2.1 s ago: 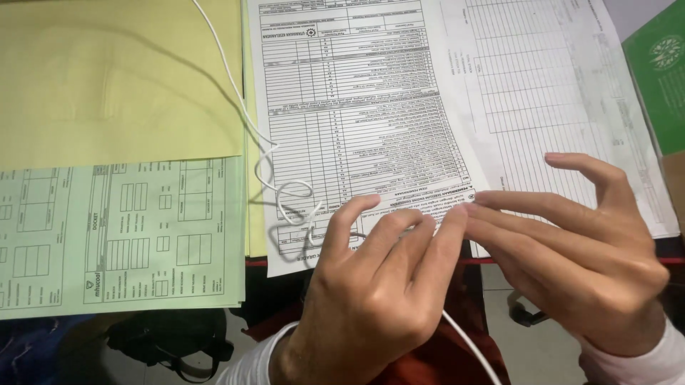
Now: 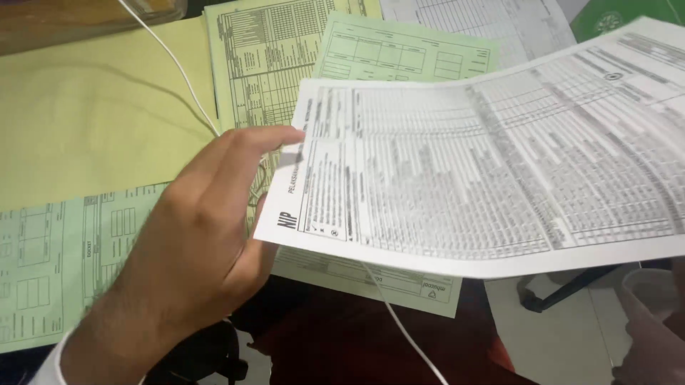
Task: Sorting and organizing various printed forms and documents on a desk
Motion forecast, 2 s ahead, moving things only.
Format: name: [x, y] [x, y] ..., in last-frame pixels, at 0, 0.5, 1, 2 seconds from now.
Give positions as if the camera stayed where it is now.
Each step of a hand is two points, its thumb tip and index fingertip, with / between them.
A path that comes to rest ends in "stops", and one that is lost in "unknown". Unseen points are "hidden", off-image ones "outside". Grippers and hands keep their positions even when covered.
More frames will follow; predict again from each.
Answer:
white printed checklist form: hidden [503, 164] [492, 149] [523, 123]
light green printed form: [385, 166] [374, 160] [319, 118] [367, 122]
left hand: [282, 193]/[294, 138] [278, 203]/[337, 112] [278, 171]/[291, 73] [417, 90]/[414, 102]

